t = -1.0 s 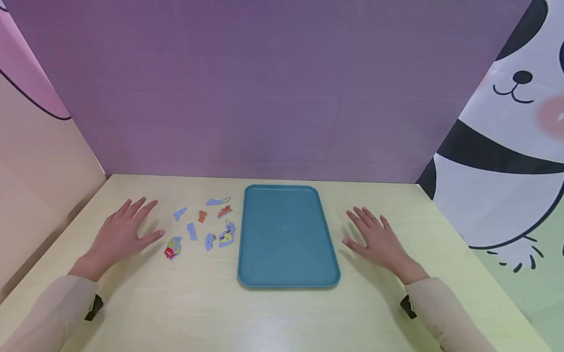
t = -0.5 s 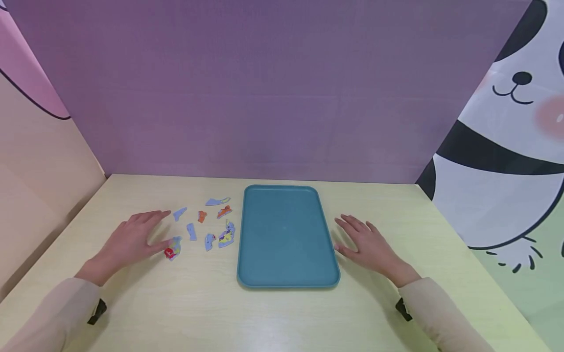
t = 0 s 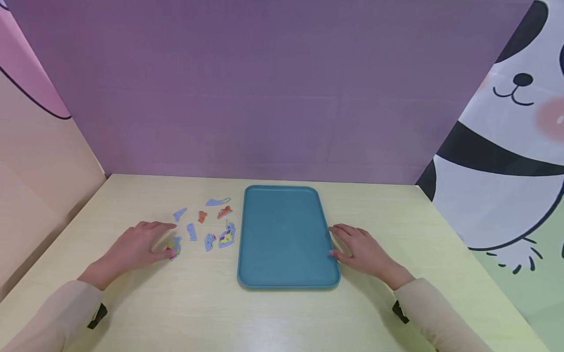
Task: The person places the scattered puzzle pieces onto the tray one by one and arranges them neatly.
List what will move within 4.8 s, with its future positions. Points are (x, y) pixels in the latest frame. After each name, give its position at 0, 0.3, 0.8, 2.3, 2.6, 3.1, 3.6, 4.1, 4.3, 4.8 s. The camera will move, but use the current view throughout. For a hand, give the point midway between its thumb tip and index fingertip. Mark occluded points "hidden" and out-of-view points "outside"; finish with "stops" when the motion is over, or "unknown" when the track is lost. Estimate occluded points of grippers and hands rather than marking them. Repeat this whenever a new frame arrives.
rounded red, yellow and blue puzzle piece: (174, 246) (172, 247) (172, 247) (173, 246) (177, 243) (190, 237) (208, 231) (221, 225) (226, 220) (239, 208)
left hand: (190, 237) (191, 242) (192, 245) (193, 244) (196, 242) (210, 236) (228, 229) (242, 221) (246, 218) (257, 206)

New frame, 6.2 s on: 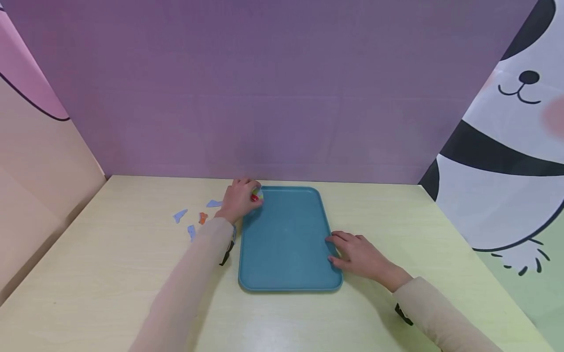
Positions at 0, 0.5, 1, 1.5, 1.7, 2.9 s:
left hand: (273, 193) (276, 194) (276, 195) (276, 196) (276, 196) (243, 196)

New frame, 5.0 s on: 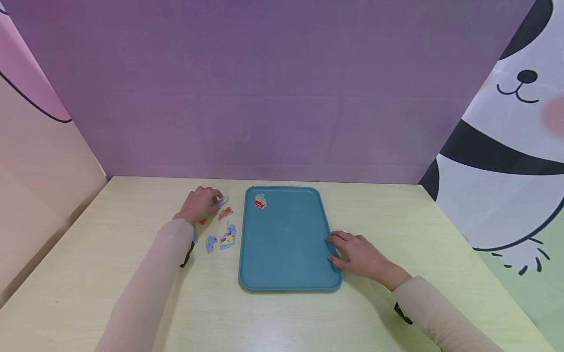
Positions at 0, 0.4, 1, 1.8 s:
long blue puzzle piece with yellow tip: (220, 202) (221, 200) (229, 201) (255, 202)
left hand: (234, 201) (235, 201) (246, 201) (267, 202)

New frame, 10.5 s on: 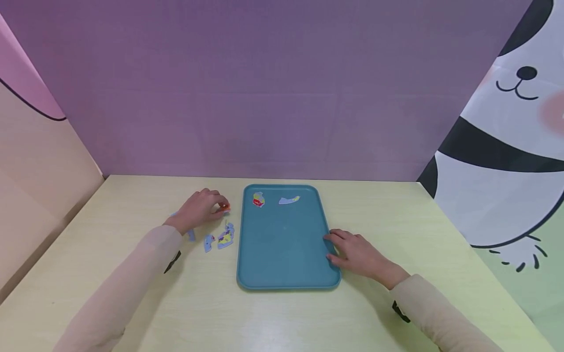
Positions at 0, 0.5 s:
orange-red triangular puzzle piece: (224, 207) (236, 207)

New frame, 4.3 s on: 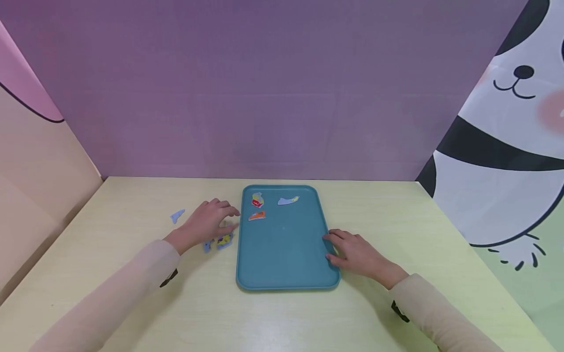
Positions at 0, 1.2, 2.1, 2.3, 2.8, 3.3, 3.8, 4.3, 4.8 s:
large blue and yellow puzzle piece: (225, 239) (225, 236) (225, 235) (225, 235) (225, 235) (226, 235) (226, 233) (227, 226) (240, 222)

